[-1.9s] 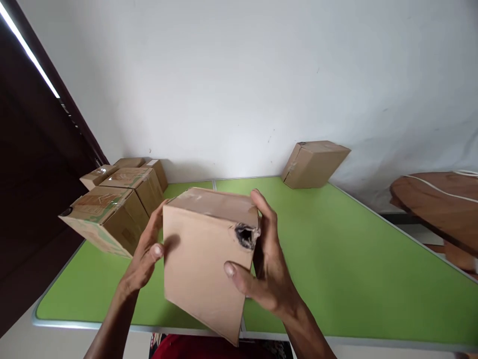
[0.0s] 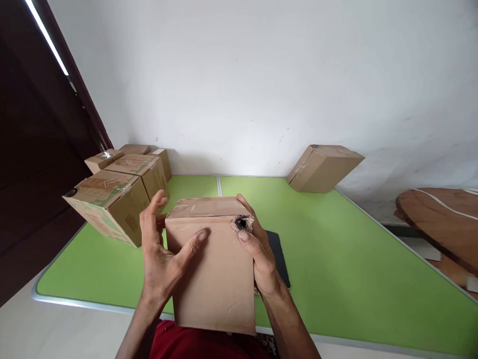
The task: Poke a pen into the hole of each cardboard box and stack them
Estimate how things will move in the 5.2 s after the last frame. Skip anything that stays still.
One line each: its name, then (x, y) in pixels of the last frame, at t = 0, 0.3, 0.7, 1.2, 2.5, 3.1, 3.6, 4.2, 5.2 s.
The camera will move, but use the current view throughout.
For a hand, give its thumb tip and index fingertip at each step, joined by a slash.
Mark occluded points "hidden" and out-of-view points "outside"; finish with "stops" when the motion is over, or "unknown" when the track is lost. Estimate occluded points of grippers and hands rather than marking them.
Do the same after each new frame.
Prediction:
brown cardboard box with a corner hole: (212, 264) (205, 260) (200, 239) (203, 216) (203, 218) stops
black and clear pen: hidden hidden (247, 220) (247, 220) (247, 220) (247, 220) (258, 214) (257, 211) (271, 215)
left hand: (201, 228)/(164, 192) (185, 235)/(174, 206) (187, 223)/(168, 194) (193, 197)/(178, 181) (211, 214)/(190, 187) (211, 200)/(197, 189) stops
right hand: (237, 228)/(236, 192) (227, 226)/(229, 190) (221, 209)/(217, 184) (220, 186)/(213, 174) (214, 192)/(214, 176) (238, 224)/(238, 221) (251, 204)/(255, 209) (229, 198)/(226, 196) (241, 203)/(238, 205)

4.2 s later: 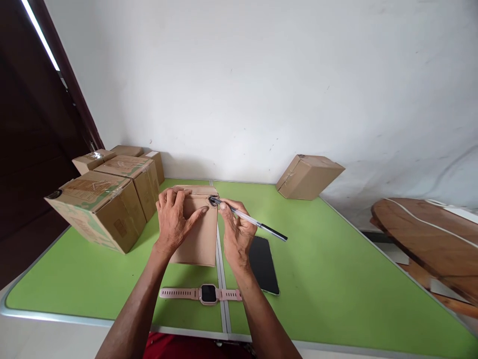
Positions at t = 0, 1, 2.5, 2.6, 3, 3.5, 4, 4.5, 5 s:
black and clear pen: (250, 219) (262, 223) (226, 239) stops
black smartphone: (264, 265) (264, 265) (258, 258) (256, 260) (276, 248) (230, 223) (219, 221) (248, 231) (264, 250)
right hand: (222, 204)/(219, 203) (233, 210)/(230, 212) (246, 258)/(265, 252) (248, 261)/(261, 252) (270, 250)/(263, 243) (259, 208)/(211, 217) (240, 205)/(202, 221) (269, 218)/(231, 222) (261, 241)/(261, 245)

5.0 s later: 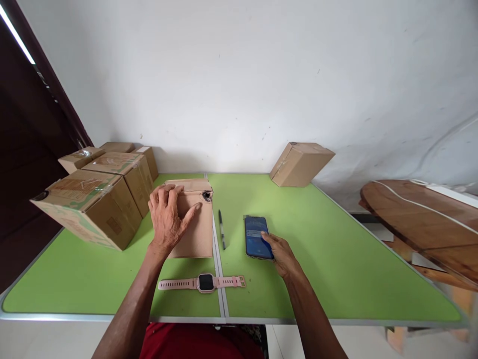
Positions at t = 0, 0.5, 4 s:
black smartphone: (258, 237) (252, 239) (245, 247)
left hand: (197, 203)/(183, 189) (197, 204)/(182, 190) (243, 197)/(231, 188)
right hand: (255, 229)/(255, 233) (252, 227)/(256, 228) (327, 169)/(329, 169)

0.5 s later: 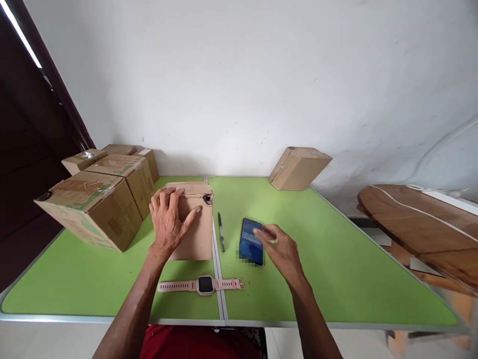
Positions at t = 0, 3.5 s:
black smartphone: (252, 241) (244, 249)
left hand: (197, 206)/(183, 192) (242, 199)/(230, 191)
right hand: (251, 230)/(255, 231) (324, 173)/(327, 173)

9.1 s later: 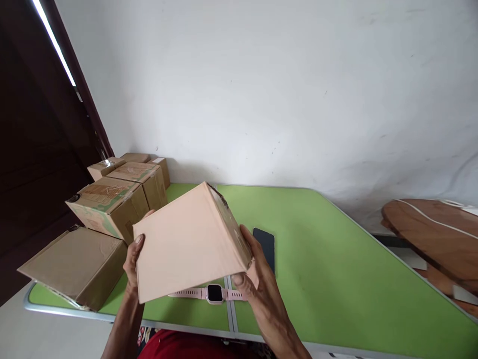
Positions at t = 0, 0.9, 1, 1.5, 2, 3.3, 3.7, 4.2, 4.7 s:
brown cardboard box with a corner hole: (193, 244) (199, 227) (199, 225) (204, 236) (195, 253) (203, 248) (194, 233) (191, 233) (202, 238)
left hand: (139, 238)/(149, 221) (180, 220)/(175, 205) (183, 217)/(177, 205) (192, 225)/(188, 214) (188, 220)/(186, 222) (201, 235)/(197, 216) (188, 221)/(179, 208) (184, 223)/(177, 208) (194, 225)/(186, 211)
right hand: (236, 274)/(242, 227) (204, 252)/(229, 217) (202, 253)/(226, 219) (227, 235)/(237, 218) (203, 234)/(204, 232) (214, 220)/(211, 230) (286, 256)/(282, 259) (258, 267)/(251, 268) (226, 234)/(228, 236)

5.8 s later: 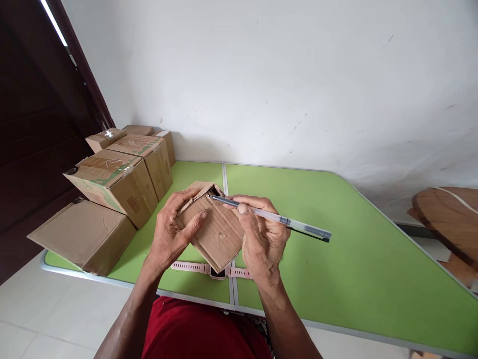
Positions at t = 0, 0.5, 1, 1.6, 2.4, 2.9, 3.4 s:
brown cardboard box with a corner hole: (211, 228) (211, 228) (215, 225) (203, 220) stops
black and clear pen: (270, 216) (271, 219) (302, 217) (247, 208) hidden hidden hidden
left hand: (205, 212)/(202, 194) (204, 212)/(201, 194) (204, 209)/(201, 193) (194, 207)/(187, 192) (200, 209)/(192, 192) (198, 211)/(191, 193) (195, 208)/(188, 192)
right hand: (239, 205)/(234, 203) (237, 207)/(231, 207) (262, 202)/(255, 206) (248, 206)/(237, 200) (247, 234)/(269, 234) (256, 241)/(275, 240) (273, 243)/(267, 233)

